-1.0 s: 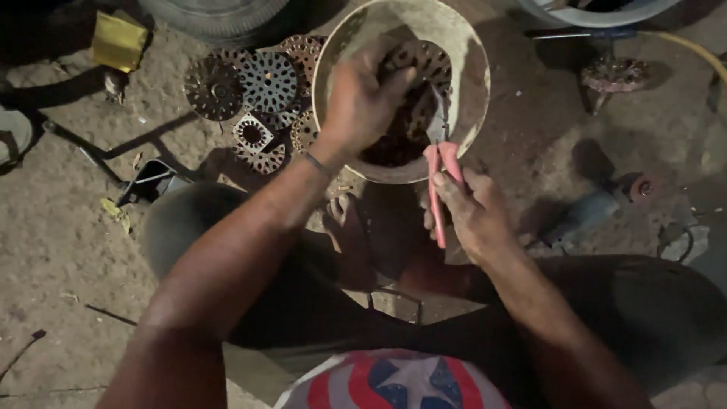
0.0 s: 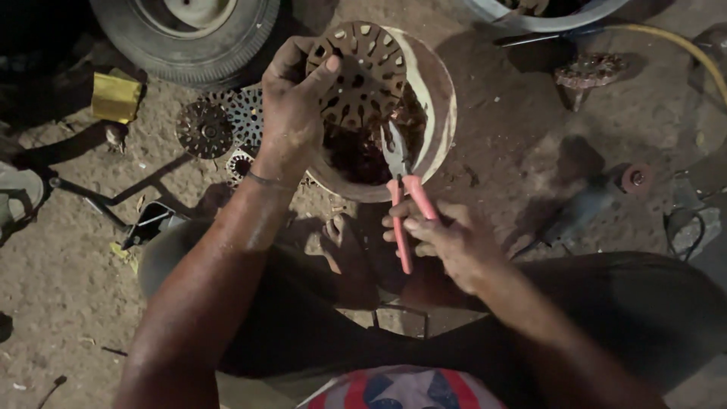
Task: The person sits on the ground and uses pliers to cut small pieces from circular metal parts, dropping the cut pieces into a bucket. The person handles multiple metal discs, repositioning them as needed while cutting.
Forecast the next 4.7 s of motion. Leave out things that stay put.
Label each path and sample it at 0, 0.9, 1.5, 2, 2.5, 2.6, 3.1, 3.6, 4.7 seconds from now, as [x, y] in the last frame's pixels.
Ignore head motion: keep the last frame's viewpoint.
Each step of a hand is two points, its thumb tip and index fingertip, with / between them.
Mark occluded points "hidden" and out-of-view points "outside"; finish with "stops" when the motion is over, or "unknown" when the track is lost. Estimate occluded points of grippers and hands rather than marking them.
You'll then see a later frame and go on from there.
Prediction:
pink-handled pliers: [403, 185] [435, 166] [413, 195] [400, 189] [454, 150] [438, 152] [416, 148] [494, 96] [493, 111]
rusty slotted metal disc: [357, 75] [384, 84] [343, 64] [336, 64] [390, 118] [394, 131] [408, 137] [361, 93] [427, 125]
left hand: [337, 57]/[331, 52] [377, 93]/[368, 80] [311, 50]/[315, 45] [296, 47]/[303, 40] [372, 88]/[374, 80] [387, 100]/[388, 95] [391, 113]/[396, 106] [333, 62]/[336, 53] [409, 113]/[408, 102]
right hand: [411, 223]/[398, 211] [450, 182]/[435, 195] [407, 219]/[400, 213] [402, 228]/[397, 223] [436, 180]/[448, 163] [427, 177]/[440, 162] [419, 172]/[427, 163] [454, 148]/[464, 145] [454, 152]/[455, 140]

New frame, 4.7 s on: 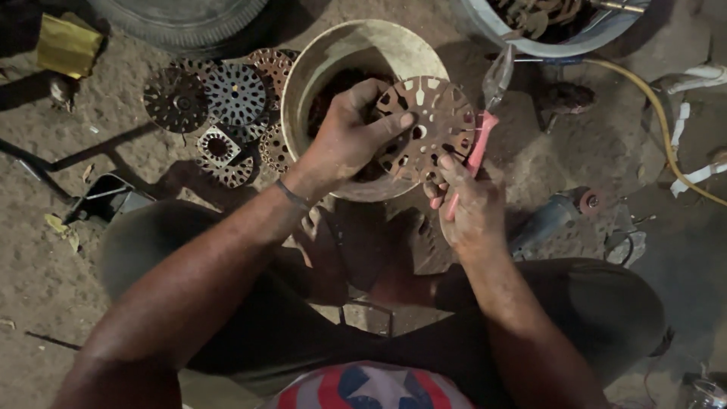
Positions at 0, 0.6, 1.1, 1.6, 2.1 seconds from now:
pink-handled pliers: [487, 125] [505, 128] [491, 126] [503, 128] [517, 125]
rusty slotted metal disc: [423, 130] [439, 135] [429, 135] [438, 138] [448, 152]
left hand: [408, 115]/[407, 104] [397, 119]/[388, 100] [386, 110]/[373, 100] [400, 119]/[411, 106] [399, 138]/[417, 133]
right hand: [446, 159]/[447, 148] [461, 159]/[469, 140] [443, 156]/[456, 141] [479, 161]/[470, 145] [494, 173]/[479, 142]

